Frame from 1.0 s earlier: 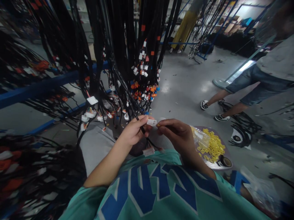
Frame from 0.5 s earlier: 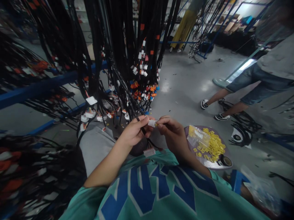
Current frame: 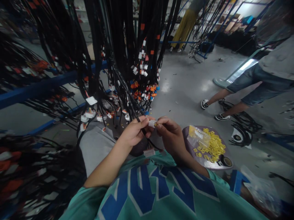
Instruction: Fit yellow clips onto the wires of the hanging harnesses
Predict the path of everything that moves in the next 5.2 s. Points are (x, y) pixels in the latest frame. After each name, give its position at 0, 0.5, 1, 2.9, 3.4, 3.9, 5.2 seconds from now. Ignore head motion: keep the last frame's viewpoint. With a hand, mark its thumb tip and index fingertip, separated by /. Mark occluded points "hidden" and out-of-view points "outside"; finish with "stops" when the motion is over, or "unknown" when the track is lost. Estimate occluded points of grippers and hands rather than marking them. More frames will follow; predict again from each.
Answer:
black wire harness with white connectors: (136, 114) (136, 115) (137, 114) hidden outside (20, 92) hidden
right hand: (157, 125)/(156, 126) (155, 126)/(153, 124) (154, 126)/(152, 123) (109, 145)/(104, 134) outside (81, 191)/(76, 197) (131, 85)/(129, 83)

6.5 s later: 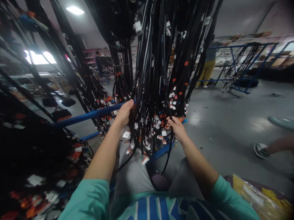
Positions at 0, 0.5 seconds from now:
black wire harness with white connectors: (167, 104) (155, 108)
left hand: (135, 97)/(133, 107) (139, 95)/(143, 107)
right hand: (167, 120)/(166, 120) (147, 129)/(149, 127)

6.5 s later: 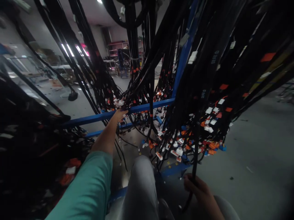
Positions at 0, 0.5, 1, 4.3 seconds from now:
black wire harness with white connectors: (198, 125) (195, 124) (205, 140) hidden
left hand: (129, 110)/(126, 109) (135, 124)/(135, 122) (206, 169)/(204, 157) unknown
right hand: (184, 178)/(183, 181) (191, 184)/(182, 180) outside outside

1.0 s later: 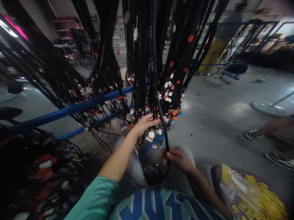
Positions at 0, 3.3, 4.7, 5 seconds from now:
black wire harness with white connectors: (158, 104) hidden (170, 126) (172, 126)
right hand: (166, 153)/(159, 157) (243, 192)/(237, 189) (193, 164)/(194, 162) (194, 161)/(194, 159)

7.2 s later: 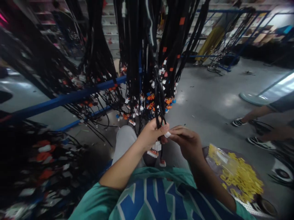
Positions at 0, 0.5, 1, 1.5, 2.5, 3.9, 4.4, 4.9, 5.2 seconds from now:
black wire harness with white connectors: (159, 101) (106, 90) (143, 101) (152, 96) (150, 108) (174, 117) (173, 127) (175, 126) (176, 125)
black wire harness with white connectors: hidden hidden hidden hidden (163, 112) (204, 113) (201, 114) (198, 114) (196, 113)
left hand: (173, 125)/(166, 127) (107, 124)/(107, 119) (150, 142)/(150, 125) (139, 129)/(143, 127) (173, 115)/(167, 102) (235, 136)/(242, 126) (219, 136)/(223, 129) unknown
right hand: (169, 136)/(169, 135) (163, 137)/(162, 137) (144, 117)/(144, 118) (145, 113)/(144, 118) (149, 135)/(142, 139) (236, 158)/(229, 154) (219, 164)/(218, 164) (221, 160)/(218, 162) (222, 160)/(218, 162)

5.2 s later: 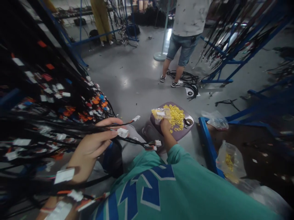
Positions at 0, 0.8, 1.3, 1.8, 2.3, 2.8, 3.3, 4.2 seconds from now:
black wire harness with white connectors: (37, 186) outside outside outside outside outside outside outside
black wire harness with white connectors: (83, 128) (72, 137) (74, 137) (71, 139) (73, 143) (74, 144) stops
left hand: (122, 132)/(122, 123) (114, 136)/(114, 129) (117, 138)/(114, 131) (112, 136)/(114, 132) (118, 142)/(112, 135) (119, 144)/(110, 139) (118, 143)/(109, 139) (119, 143)/(115, 131)
right hand: (164, 120)/(164, 122) (165, 111)/(166, 110) (129, 138)/(132, 133) (127, 137)/(128, 135) (125, 135)/(128, 134) (123, 137)/(129, 135) (124, 139)/(128, 139) (122, 141)/(119, 135)

